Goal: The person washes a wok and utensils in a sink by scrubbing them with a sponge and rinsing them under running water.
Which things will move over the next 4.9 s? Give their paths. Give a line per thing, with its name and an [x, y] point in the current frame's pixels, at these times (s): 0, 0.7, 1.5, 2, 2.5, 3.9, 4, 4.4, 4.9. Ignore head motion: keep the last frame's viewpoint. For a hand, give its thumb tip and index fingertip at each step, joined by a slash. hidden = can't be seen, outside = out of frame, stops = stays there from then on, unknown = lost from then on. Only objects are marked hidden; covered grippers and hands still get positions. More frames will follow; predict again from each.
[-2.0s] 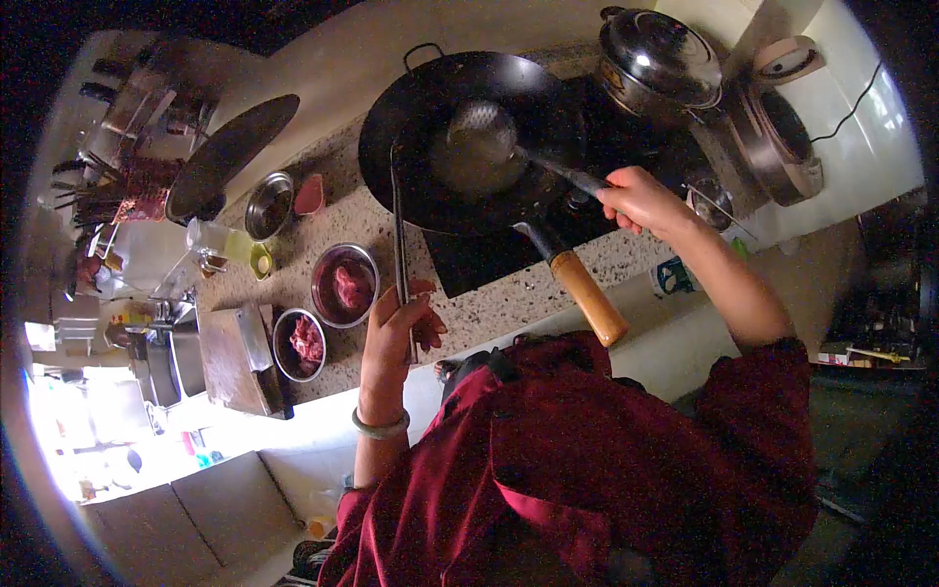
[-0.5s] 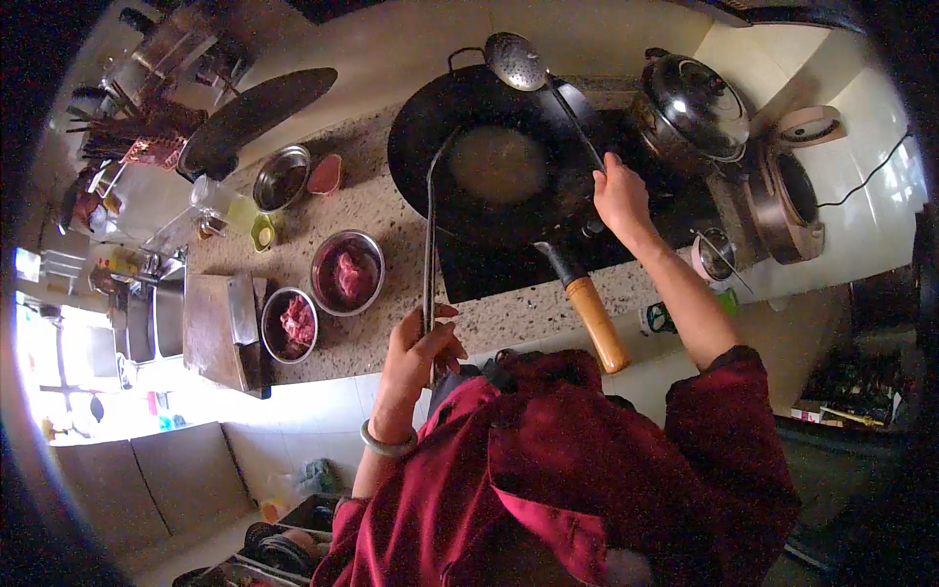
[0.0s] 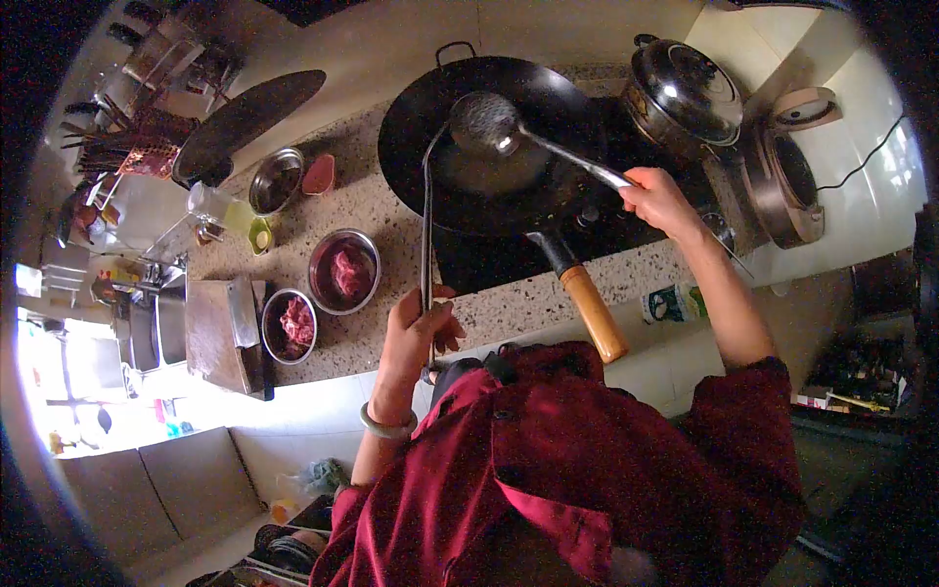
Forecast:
slotted steel skimmer with red handle: [550, 145] [551, 157] [536, 159] [535, 176] [551, 172] [559, 157] [552, 159] [582, 158] [552, 186]
long metal spatula: [427, 235] [452, 210] [455, 209] [453, 209] [460, 215] [453, 220] [454, 223] [438, 218] [430, 211]
left hand: [444, 303]/[449, 293] [454, 232]/[472, 229] [459, 230]/[478, 226] [456, 234]/[476, 232] [473, 241]/[487, 240] [411, 293]/[408, 285] [410, 289]/[407, 286] [443, 305]/[437, 299] [418, 283]/[403, 275]
right hand: [620, 191]/[626, 199] [614, 218]/[623, 225] [594, 218]/[600, 206] [606, 240]/[608, 220] [605, 238]/[610, 222] [630, 241]/[634, 217] [634, 240]/[637, 216] [632, 207]/[635, 221] [606, 217]/[608, 229]

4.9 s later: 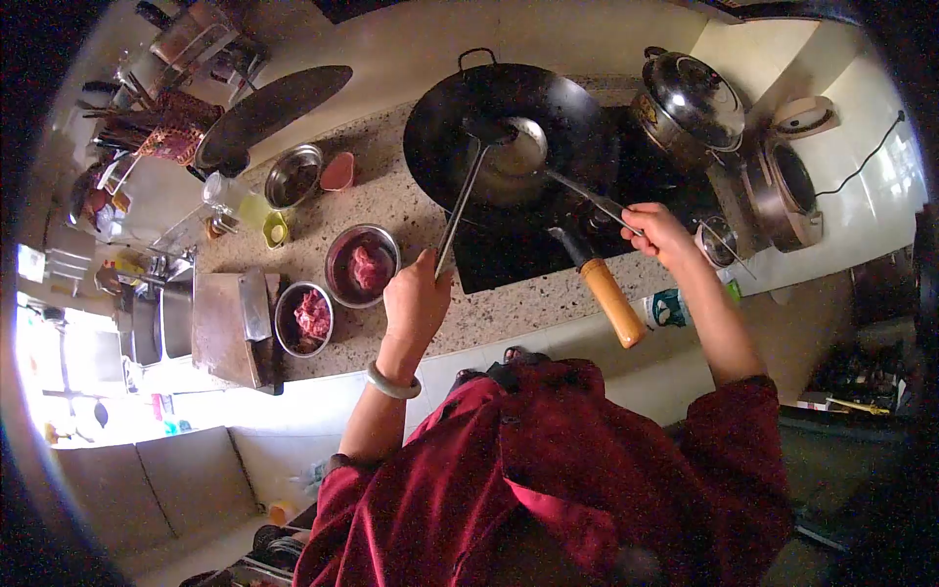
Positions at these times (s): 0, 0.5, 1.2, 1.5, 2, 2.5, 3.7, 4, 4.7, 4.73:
black wok with wooden handle: [508, 147] [508, 147] [508, 147] [508, 147] [509, 152] [486, 145] [174, 337] [169, 329] [133, 332] [132, 332]
slotted steel skimmer with red handle: [572, 185] [581, 160] [509, 182] [492, 202] [451, 235] [379, 254] [146, 427] [144, 410] [150, 376] [149, 375]
long metal spatula: [461, 203] [492, 187] [535, 175] [506, 187] [464, 215] [393, 251] [144, 414] [144, 398] [152, 371] [150, 369]
left hand: [447, 271]/[432, 264] [470, 251]/[458, 239] [553, 225]/[553, 241] [509, 265]/[505, 260] [455, 300]/[450, 282] [395, 365]/[390, 347] [154, 447]/[155, 444] [149, 433]/[150, 428] [143, 403]/[148, 400] [142, 402]/[147, 399]
right hand: [622, 214]/[624, 225] [627, 225]/[630, 212] [551, 304]/[575, 255] [594, 300]/[607, 263] [581, 246]/[567, 256] [583, 281]/[566, 287] [167, 390]/[174, 395] [153, 381]/[159, 386] [119, 386]/[123, 390] [119, 386]/[122, 391]

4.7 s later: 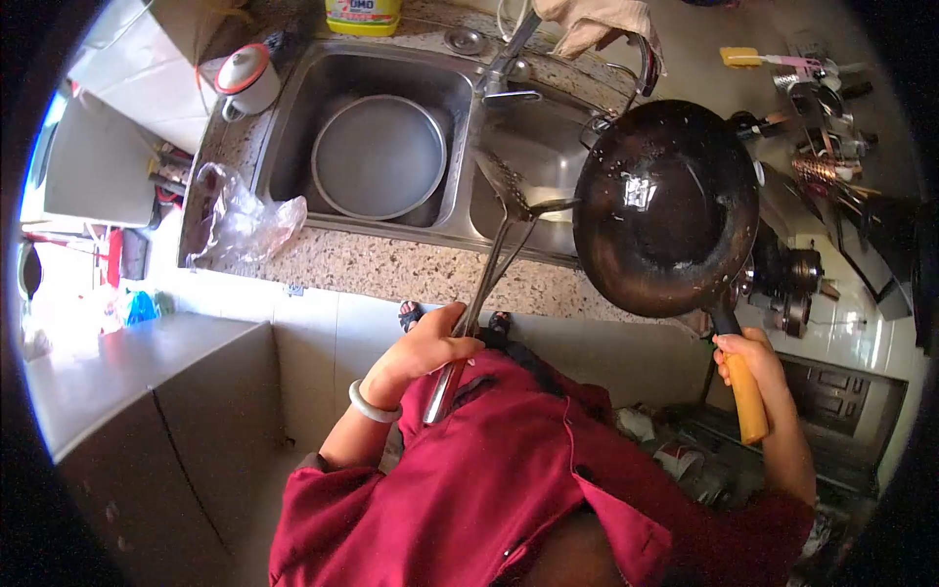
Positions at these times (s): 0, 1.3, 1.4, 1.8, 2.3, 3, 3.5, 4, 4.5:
black wok with wooden handle: [666, 208] [563, 181] [566, 181] [552, 177] stops
slotted steel skimmer with red handle: [491, 269] [530, 235] [532, 228] [533, 237] [505, 234] [526, 241] stops
long metal spatula: [509, 258] [567, 230] [573, 223] [571, 239] [537, 234] [512, 230] stops
left hand: [478, 346]/[470, 333] [544, 274]/[547, 270] [544, 276]/[548, 270] [546, 281]/[532, 292] [511, 277]/[498, 282] [331, 134]/[350, 142] [313, 122]/[321, 123] [360, 130]/[362, 131] [356, 155]/[360, 152]
right hand: [722, 338]/[723, 347] [542, 305]/[524, 306] [547, 302]/[526, 306] [623, 277]/[612, 288] [619, 275]/[606, 291] [509, 226]/[494, 223] [408, 195]/[415, 198] [418, 186]/[431, 188] [426, 181]/[444, 174]

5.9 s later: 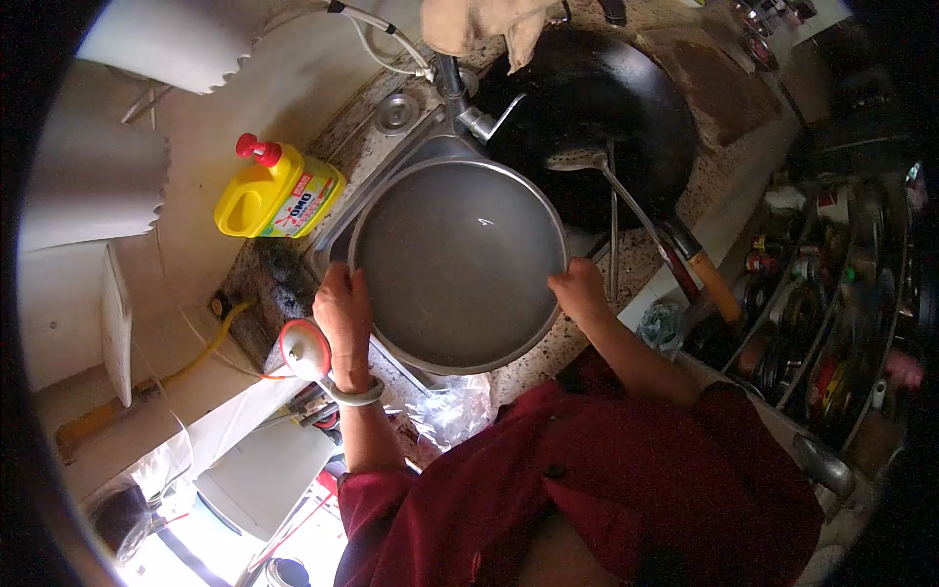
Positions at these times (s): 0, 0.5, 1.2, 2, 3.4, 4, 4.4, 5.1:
slotted steel skimmer with red handle: [635, 208] [635, 208] [635, 208] [635, 208] [626, 202] [604, 204] [613, 214] [604, 200]
round metal basin: [458, 264] [480, 266] [450, 266] [447, 246] stops
beige dishcloth: [484, 25] [484, 25] [484, 25] [484, 25] [628, 8] [576, 113] [608, 166] [558, 167]
left hand: [357, 271]/[348, 279] [374, 254]/[364, 265] [362, 278]/[355, 286] [391, 267]/[381, 273] [706, 251]/[660, 217] [654, 250]/[637, 250] [668, 230]/[669, 231] [651, 231]/[637, 223]
right hand: [548, 272]/[560, 288] [571, 288]/[578, 296] [531, 276]/[546, 288] [507, 246]/[514, 248] outside [596, 107]/[589, 97] [638, 154]/[627, 152] [565, 160]/[559, 160]

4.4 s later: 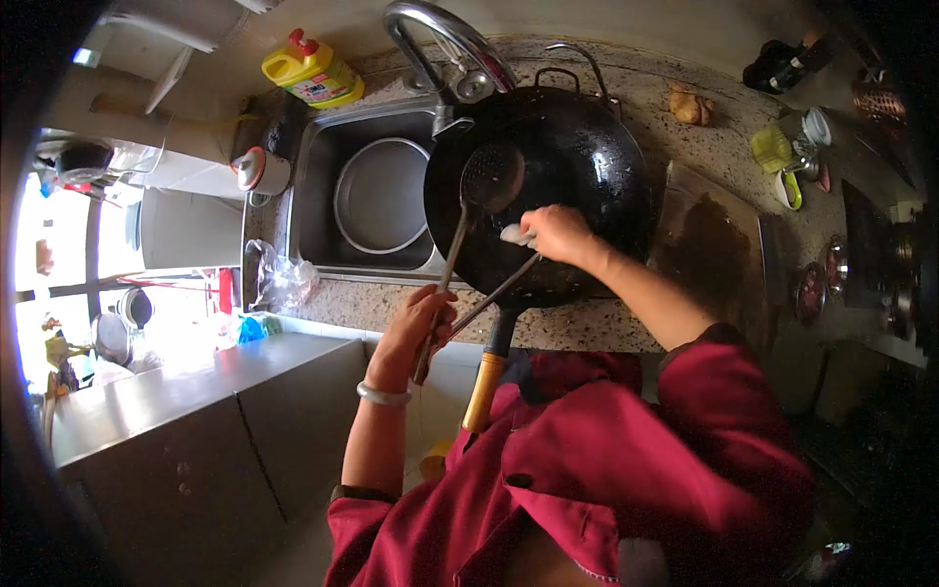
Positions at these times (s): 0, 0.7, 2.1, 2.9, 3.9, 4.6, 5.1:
slotted steel skimmer with red handle: [452, 257] [475, 248] [481, 233] [491, 254] [497, 259] [477, 251] [479, 241]
beige dishcloth: [516, 233] [505, 210] [558, 193] [562, 170] [506, 169] [524, 184] [547, 167]
left hand: [444, 294]/[455, 300] [456, 292]/[462, 280] [471, 307]/[452, 297] [455, 324]/[448, 318] [469, 345]/[456, 333] [461, 342]/[450, 344] [459, 328]/[487, 331]
right hand: [535, 241]/[528, 232] [502, 205]/[501, 202] [557, 179]/[561, 176] [569, 176]/[570, 170] [506, 168]/[506, 163] [545, 184]/[524, 170] [553, 142]/[545, 152]

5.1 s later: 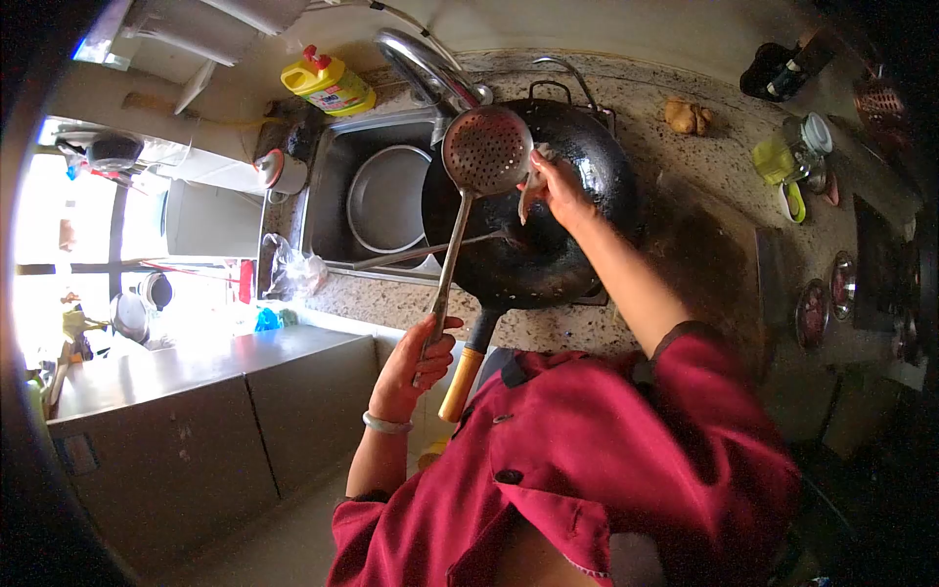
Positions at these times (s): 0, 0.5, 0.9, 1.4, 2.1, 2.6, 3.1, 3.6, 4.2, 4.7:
slotted steel skimmer with red handle: [455, 242] [478, 248] [317, 256] [364, 250] [400, 234] stops
long metal spatula: [437, 248] [437, 248] [437, 248] [437, 248] [444, 251] [474, 273] [467, 278] [464, 260] [513, 262] [486, 244]
beige dishcloth: [534, 176] [507, 219] [553, 209] [535, 190] [555, 180] [497, 188] [504, 205] [534, 211] [520, 218] [510, 230]
left hand: [430, 319]/[457, 324] [468, 314]/[479, 320] [329, 324]/[330, 330] [361, 297]/[351, 288] [423, 289]/[423, 299] [461, 302]/[482, 308] [457, 302]/[477, 309] [469, 304]/[470, 301] [503, 308]/[500, 303] [480, 261]/[488, 274]
right hand: [534, 152]/[529, 161] [517, 198]/[508, 205] [547, 198]/[549, 197] [541, 203]/[540, 180] [554, 187]/[558, 171] [500, 193]/[500, 189] [504, 206]/[504, 200] [533, 199]/[527, 201] [522, 195]/[519, 208] [505, 208]/[504, 229]

